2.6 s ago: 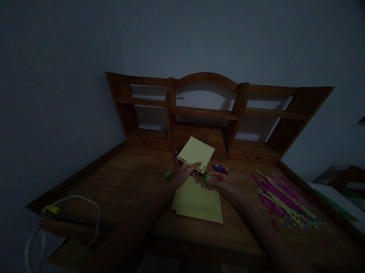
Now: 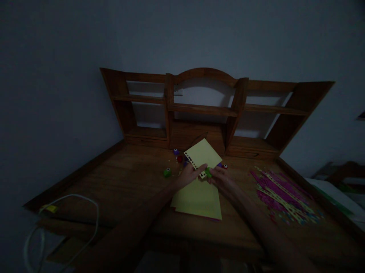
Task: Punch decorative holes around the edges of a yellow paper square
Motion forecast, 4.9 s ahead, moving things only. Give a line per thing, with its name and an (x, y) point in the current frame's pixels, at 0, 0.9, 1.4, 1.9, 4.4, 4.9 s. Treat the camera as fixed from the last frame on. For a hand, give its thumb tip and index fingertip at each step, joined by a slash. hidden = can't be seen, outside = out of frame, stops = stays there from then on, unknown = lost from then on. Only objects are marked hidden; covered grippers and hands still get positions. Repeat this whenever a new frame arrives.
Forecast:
yellow paper square with punched edges: (203, 157) (204, 158) (198, 150) (198, 149) (199, 153) (199, 152)
green craft punch: (209, 173) (209, 174) (204, 175) (204, 182) (211, 178) (211, 178)
left hand: (206, 166)/(207, 161) (207, 167)/(208, 164) (201, 160)/(202, 157) stops
right hand: (210, 171)/(208, 172) (210, 172)/(209, 170) (206, 178)/(204, 176) (205, 178)/(203, 182) (212, 167)/(211, 168) (210, 169)/(209, 172)

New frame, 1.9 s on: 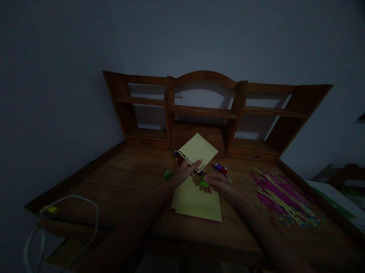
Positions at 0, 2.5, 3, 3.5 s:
green craft punch: (204, 184) (211, 179) stops
left hand: (201, 161)/(201, 161) (201, 160)/(209, 169) (201, 160)/(209, 168) unknown
right hand: (205, 180)/(203, 184) (212, 169)/(211, 170) (210, 171)/(209, 173) (209, 172)/(210, 174)

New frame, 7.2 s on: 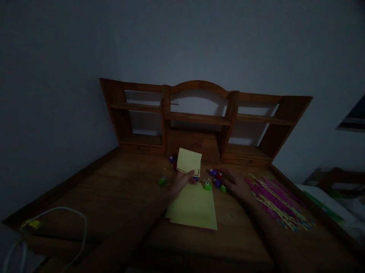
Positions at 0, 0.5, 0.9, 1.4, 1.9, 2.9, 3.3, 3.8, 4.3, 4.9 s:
yellow paper square with punched edges: (189, 162) (189, 162) (189, 162) (190, 162) (193, 162) (200, 164) (201, 167) (203, 169) stops
purple craft punch: (217, 184) (217, 183) (218, 179) (222, 173) (221, 173) (213, 181) (213, 182) (212, 184) stops
left hand: (195, 171)/(195, 170) (195, 172)/(194, 171) (196, 173)/(194, 171) (199, 175)/(197, 179) (202, 177)/(200, 179) (203, 178)/(202, 177) (204, 180)/(202, 181) (207, 184)/(206, 179) (207, 183)/(205, 184) (207, 183)/(208, 184)
right hand: (224, 179)/(220, 171) (216, 184)/(215, 180) (217, 180)/(215, 175) (223, 174)/(220, 169) (220, 176)/(219, 167) (212, 189)/(209, 178) (211, 189)/(209, 180) (211, 186)/(212, 187) (211, 183)/(212, 188) (210, 180)/(209, 195)

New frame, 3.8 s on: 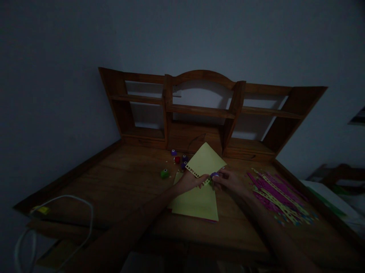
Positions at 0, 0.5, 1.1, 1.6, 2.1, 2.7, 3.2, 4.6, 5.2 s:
left hand: (209, 176)/(208, 172) (209, 175)/(207, 177) (209, 175)/(210, 177) (209, 175)/(210, 180) (208, 174)/(210, 176) (209, 173)/(211, 177) (209, 173)/(210, 180) stops
right hand: (213, 178)/(214, 179) (213, 175)/(213, 181) (212, 173)/(211, 187) (211, 174)/(211, 187) (211, 174)/(210, 186) (211, 173)/(211, 183) stops

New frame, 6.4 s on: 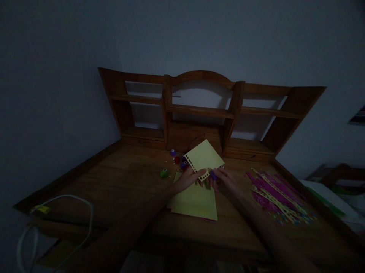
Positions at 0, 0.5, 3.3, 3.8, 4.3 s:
yellow paper square with punched edges: (204, 158) (200, 155) (176, 147) (178, 146) (183, 146)
purple craft punch: (213, 175) (213, 176) (227, 169) stops
left hand: (206, 171)/(207, 171) (203, 166)/(204, 169) (186, 155)/(190, 160) (191, 158)/(191, 164) (191, 157)/(193, 163)
right hand: (214, 171)/(210, 177) (213, 172)/(211, 178) (228, 163)/(227, 171) stops

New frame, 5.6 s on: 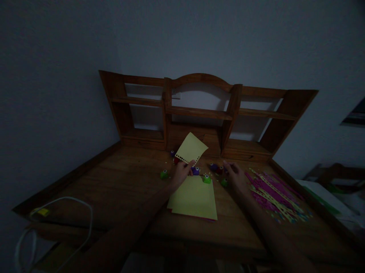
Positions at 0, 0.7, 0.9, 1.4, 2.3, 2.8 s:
yellow paper square with punched edges: (191, 149) (192, 149) (192, 150) (203, 157) (214, 172) (175, 144)
purple craft punch: (226, 168) (218, 170) stops
left hand: (195, 161)/(193, 170) (194, 161)/(193, 168) (194, 162)/(193, 167) (200, 167)/(197, 173) (209, 187)/(210, 189) (183, 153)/(183, 162)
right hand: (225, 164)/(224, 167) (214, 174)/(216, 168) (213, 175)/(215, 168) (214, 175)/(214, 168) (217, 176)/(215, 172) (214, 175)/(214, 168)

